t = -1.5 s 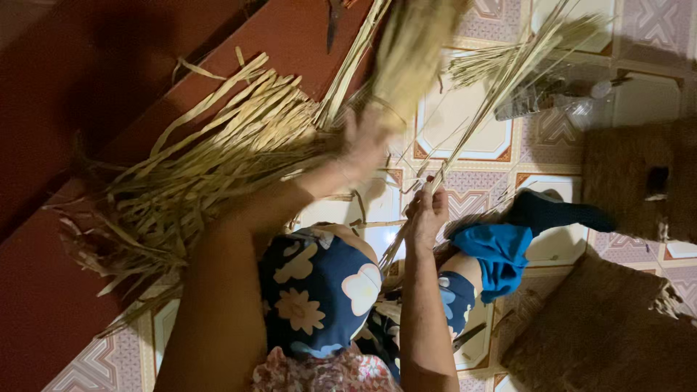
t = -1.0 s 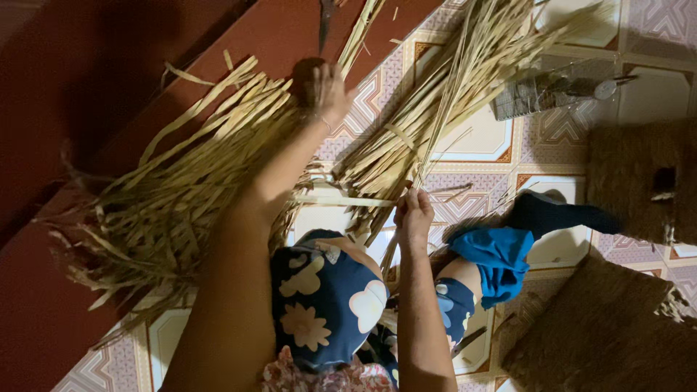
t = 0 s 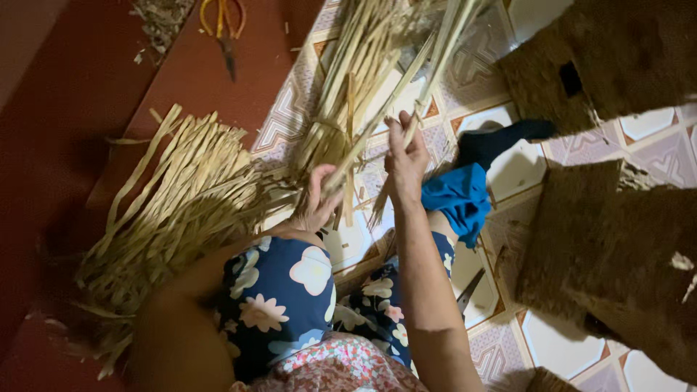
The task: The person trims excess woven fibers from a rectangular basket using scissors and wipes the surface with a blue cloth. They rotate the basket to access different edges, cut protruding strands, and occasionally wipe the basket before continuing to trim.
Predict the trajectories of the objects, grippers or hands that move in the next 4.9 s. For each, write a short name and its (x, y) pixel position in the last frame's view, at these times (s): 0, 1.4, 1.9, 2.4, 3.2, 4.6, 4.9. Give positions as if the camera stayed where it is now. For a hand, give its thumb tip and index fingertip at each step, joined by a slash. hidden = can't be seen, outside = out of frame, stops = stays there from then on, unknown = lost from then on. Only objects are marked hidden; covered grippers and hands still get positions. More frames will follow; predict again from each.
long bundle of thin pale strips: (429, 87) (443, 147) (441, 153) (415, 142) (360, 114) (470, 103) (530, 169)
knife with wooden handle: hidden hidden hidden hidden (430, 188) (399, 226) (442, 272)
left hand: (341, 194)/(336, 176) (469, 54)/(490, 7) unknown
right hand: (397, 129)/(401, 117) (405, 189)/(403, 186) (405, 184)/(404, 174) (399, 145)/(397, 136) (397, 194)/(392, 193) (373, 212)/(378, 210) (418, 194)/(415, 190)

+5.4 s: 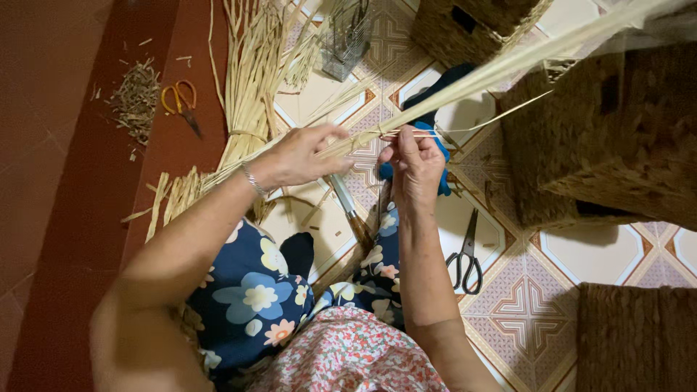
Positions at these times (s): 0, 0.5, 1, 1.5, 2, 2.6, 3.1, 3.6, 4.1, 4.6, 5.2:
long bundle of thin pale strips: (397, 122) (394, 102) (399, 111) (397, 109) (399, 125) (388, 115) (388, 113) (383, 112) (373, 108) (356, 101) (341, 94)
slim bundle of thin pale strips: hidden hidden hidden hidden hidden hidden hidden hidden hidden (428, 112) (411, 107)
left hand: (344, 167)/(339, 140) (335, 141)/(344, 152) (338, 145)/(345, 155) (337, 139)/(339, 144) (334, 134)/(331, 139) (335, 138)/(331, 135) (334, 146)/(327, 135) (327, 139)/(321, 128) (323, 142)/(317, 135) (334, 152)/(328, 138) (312, 152)/(306, 138)
right hand: (405, 130)/(396, 130) (393, 143)/(390, 148) (390, 133)/(398, 129) (388, 138)/(390, 138) (390, 142)/(379, 154) (479, 135)/(430, 138) (376, 134)/(374, 141) (381, 149)/(381, 154) (398, 143)/(397, 146) (403, 137)/(396, 136) (397, 131)/(398, 120)

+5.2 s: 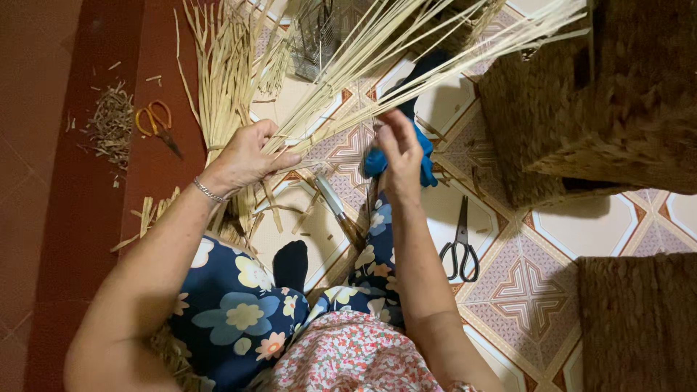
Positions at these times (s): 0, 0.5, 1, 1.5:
long bundle of thin pale strips: (321, 98) (316, 102) (297, 113) (244, 118)
slim bundle of thin pale strips: (392, 103) (396, 111) (381, 140) (370, 169)
left hand: (298, 159)/(291, 146) (284, 145)/(277, 155) (261, 150)/(259, 146) (223, 143)/(228, 146)
right hand: (382, 129)/(382, 118) (391, 109)/(384, 107) (396, 126)/(395, 122) (389, 157)/(390, 154)

